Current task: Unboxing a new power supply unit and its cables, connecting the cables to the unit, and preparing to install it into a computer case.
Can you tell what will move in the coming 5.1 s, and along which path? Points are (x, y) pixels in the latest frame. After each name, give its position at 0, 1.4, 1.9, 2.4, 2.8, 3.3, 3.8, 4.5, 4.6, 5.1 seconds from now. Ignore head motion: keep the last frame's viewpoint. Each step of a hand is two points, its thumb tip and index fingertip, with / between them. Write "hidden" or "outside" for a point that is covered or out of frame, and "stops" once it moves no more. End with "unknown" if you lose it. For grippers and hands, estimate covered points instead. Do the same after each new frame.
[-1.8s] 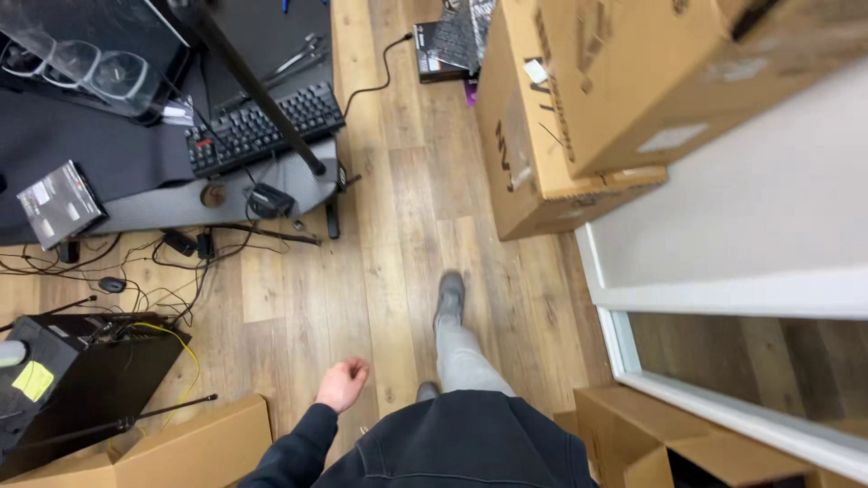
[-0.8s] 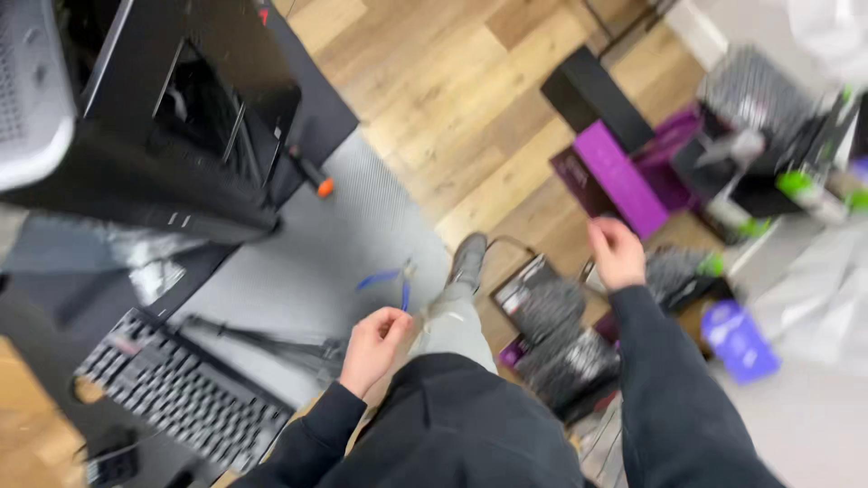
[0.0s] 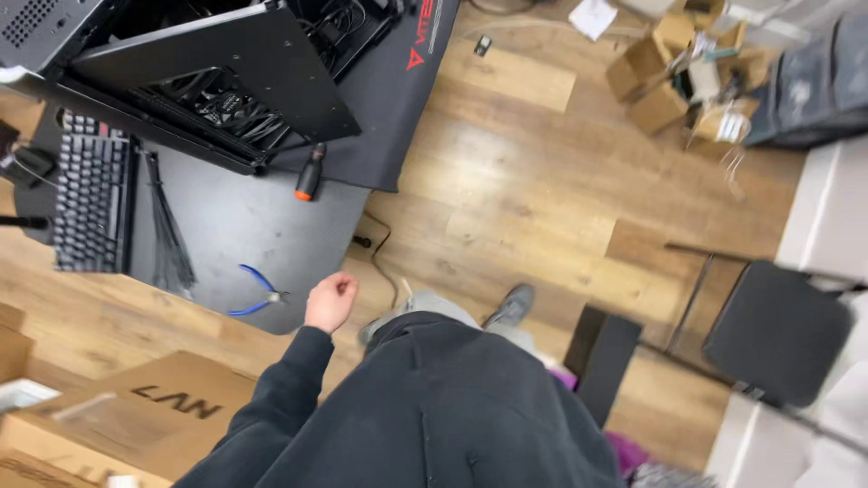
left hand: (357, 288)/(358, 287) outside outside outside outside outside outside outside outside outside
right hand: (570, 411)/(558, 424) outside outside outside outside outside outside outside outside outside

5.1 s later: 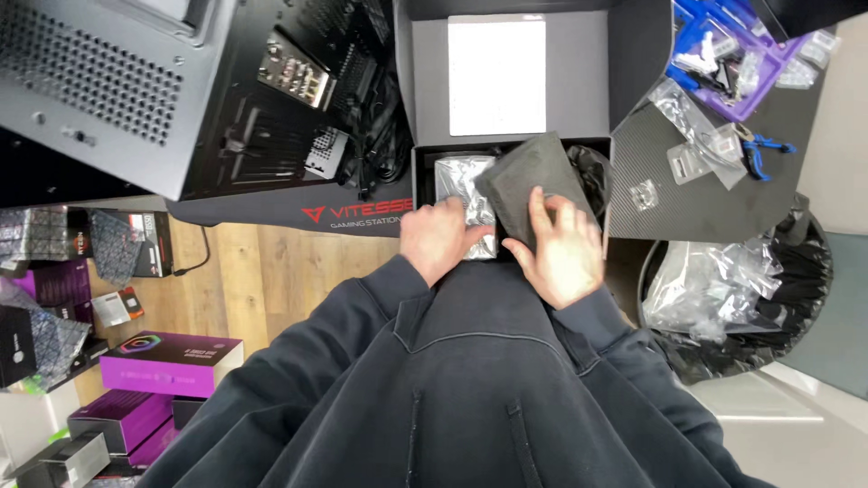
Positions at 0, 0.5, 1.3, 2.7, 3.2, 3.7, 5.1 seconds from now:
black power supply unit: (465, 201) (465, 201) (465, 201) (465, 201) (481, 205) (474, 199) (485, 189)
dark foam packing cap: (540, 197) (541, 191) (568, 217) stops
clear plastic power supply bag: (465, 197) (462, 205) (459, 203) (471, 202) (473, 194) (465, 189) (475, 182)
left hand: (486, 235)/(452, 216) (438, 219)/(428, 235) (458, 220)/(452, 208) (413, 167)/(417, 157) (498, 213)/(448, 181) (504, 220)/(447, 179) (495, 244)/(436, 195)
right hand: (511, 239)/(538, 191) (507, 238)/(533, 197) (471, 234)/(496, 224) (528, 237)/(530, 235) (513, 236)/(519, 210) (500, 247)/(512, 191) (494, 251)/(502, 228)

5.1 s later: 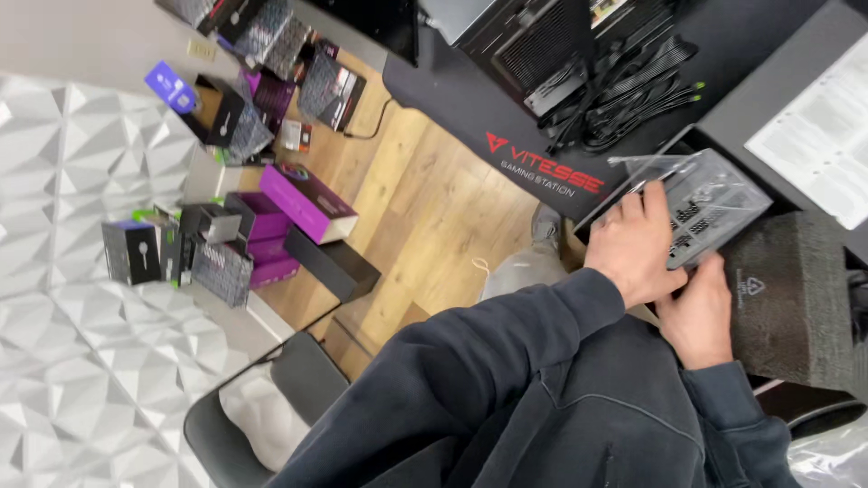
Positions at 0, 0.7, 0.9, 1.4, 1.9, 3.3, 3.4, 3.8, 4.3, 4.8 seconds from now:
black power supply unit: (705, 210) (677, 221) (655, 217) (646, 219) (523, 257) (467, 103) (465, 107) (462, 97) (460, 86) (451, 89)
clear plastic power supply bag: (698, 197) (677, 211) (659, 219) (661, 233) (664, 277) (648, 258) (645, 260) (645, 256) (641, 246) (648, 219)
left hand: (676, 272)/(648, 185) (655, 280)/(623, 202) (650, 282)/(613, 193) (625, 277)/(570, 186) (470, 333)/(420, 232) (427, 103)/(437, 93) (428, 101)/(437, 95) (425, 86)/(426, 85) (416, 64)/(414, 75) (460, 187)/(466, 183)
right hand: (662, 279)/(688, 262) (730, 195)/(715, 179) (747, 194)/(707, 182) (748, 241)/(739, 222) (787, 276)/(758, 270) (685, 277)/(694, 247) (687, 273)/(695, 245) (690, 272)/(698, 243) (684, 264)/(697, 235) (621, 214)/(627, 211)

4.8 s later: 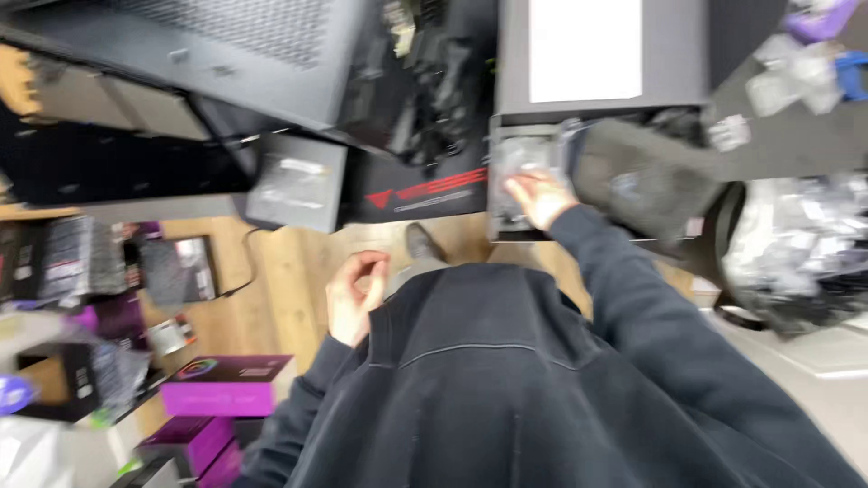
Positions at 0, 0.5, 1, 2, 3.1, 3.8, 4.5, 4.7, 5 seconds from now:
black ASRock power supply box: (599, 174) (599, 174) (599, 174) (578, 169) (589, 203) (569, 198) (575, 208) (561, 216) (553, 199)
dark foam packing cap: (644, 180) (644, 180) (574, 163) (526, 161) hidden hidden hidden hidden hidden
clear plastic power supply bag: (526, 176) (517, 169) (496, 159) hidden hidden hidden hidden hidden hidden
left hand: (378, 260)/(380, 253) (546, 199)/(529, 199) (517, 182)/(516, 177) (519, 203)/(503, 161) (490, 205)/(486, 183) (447, 230)/(461, 165) (519, 201)/(469, 181) (520, 218)/(465, 219) (506, 217)/(461, 214)
right hand: (507, 187)/(507, 182) (631, 213)/(658, 189) (596, 199)/(635, 182) outside/(799, 8) (673, 233)/(685, 236) (628, 266)/(632, 279) (647, 302)/(650, 290) (654, 273)/(665, 255) (622, 254)/(626, 243)

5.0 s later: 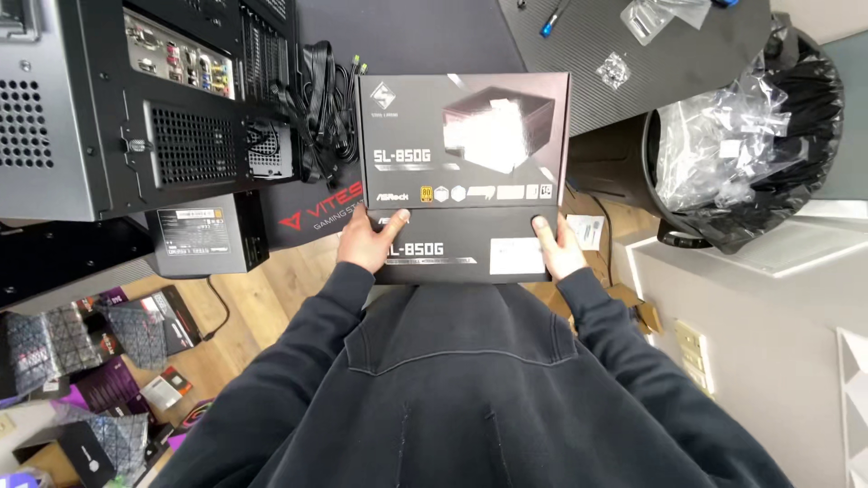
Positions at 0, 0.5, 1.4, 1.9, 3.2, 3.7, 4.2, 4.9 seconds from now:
black ASRock power supply box: (461, 179) (463, 177) (470, 148) (485, 178) outside outside outside outside
left hand: (409, 213)/(373, 217) (406, 211)/(374, 203) (403, 189)/(372, 183) (393, 156)/(375, 186) outside outside outside outside
right hand: (536, 218)/(542, 204) (532, 223)/(532, 217) (549, 203)/(566, 179) (578, 154)/(583, 165) outside outside outside (179, 463)/(197, 454)

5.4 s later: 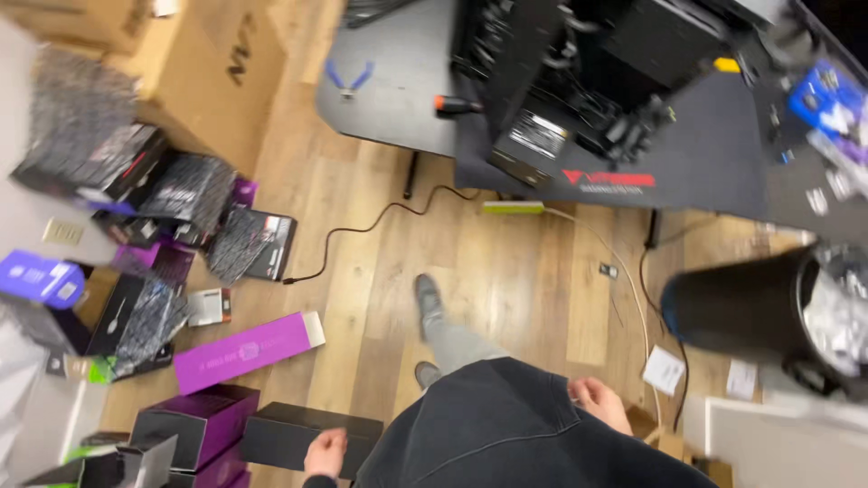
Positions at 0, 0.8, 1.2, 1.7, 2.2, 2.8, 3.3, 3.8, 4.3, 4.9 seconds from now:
black power supply unit: (530, 146) (530, 146) (530, 147) (575, 210) (721, 177) (751, 146) (740, 109) (748, 109) stops
black cable bundle with green connectors: (647, 134) (647, 134) (647, 134) (647, 134) (647, 134) (647, 134) (647, 134) (630, 141) (718, 119) (847, 133)
left hand: (345, 429)/(349, 429) (538, 221)/(519, 229) (549, 134)/(518, 165) (582, 210)/(553, 216) (743, 169)/(682, 147) (762, 165)/(709, 171) (742, 174)/(741, 171) (634, 214)/(628, 213) (687, 158)/(678, 156) (839, 154)/(828, 157)
right hand: (575, 379)/(567, 389) (692, 241)/(682, 249) (648, 197)/(639, 206) (663, 203)/(648, 212) (719, 199)/(704, 193) (746, 137)/(726, 126) (692, 135)/(677, 142) (632, 151)/(628, 159) (714, 134)/(712, 135) (852, 157)/(865, 141)

